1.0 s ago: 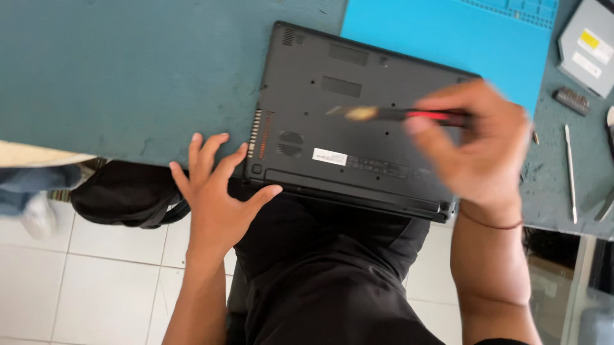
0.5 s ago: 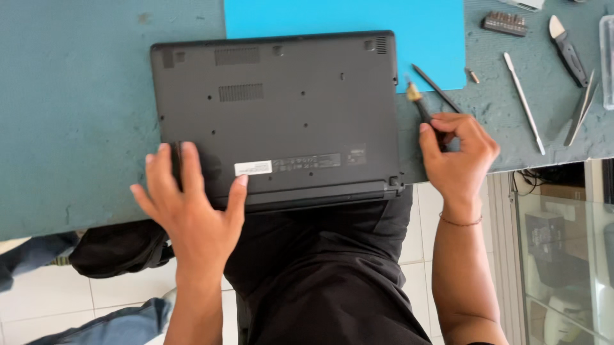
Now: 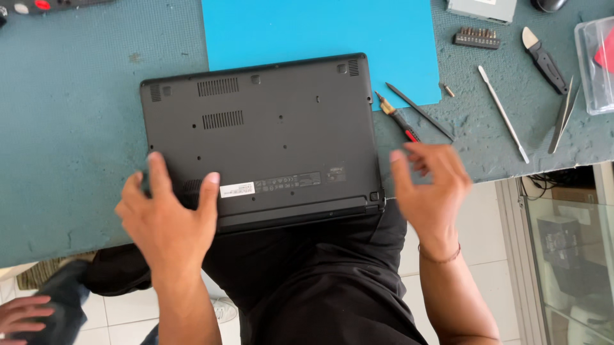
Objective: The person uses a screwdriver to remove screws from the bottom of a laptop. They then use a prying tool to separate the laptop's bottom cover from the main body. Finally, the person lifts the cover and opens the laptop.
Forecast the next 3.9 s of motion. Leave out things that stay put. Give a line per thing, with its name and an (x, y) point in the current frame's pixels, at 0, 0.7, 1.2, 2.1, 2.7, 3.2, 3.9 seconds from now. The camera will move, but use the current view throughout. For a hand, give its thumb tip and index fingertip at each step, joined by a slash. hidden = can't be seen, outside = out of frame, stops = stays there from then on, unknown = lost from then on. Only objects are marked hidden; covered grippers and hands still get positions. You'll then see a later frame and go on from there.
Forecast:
black Acer laptop: (262, 142) (260, 151) (257, 187) (427, 275) (344, 21) (275, 104) (273, 145)
left hand: (212, 178)/(156, 156) (178, 157)/(157, 187) (164, 215)/(168, 231) outside/(141, 318) outside/(24, 131) (151, 168)/(125, 142) (150, 198)/(153, 184)
right hand: (398, 151)/(404, 147) (343, 171)/(383, 163) (351, 204)/(387, 174) outside (556, 111)/(608, 75) (394, 114)/(419, 102) (387, 124)/(394, 120)

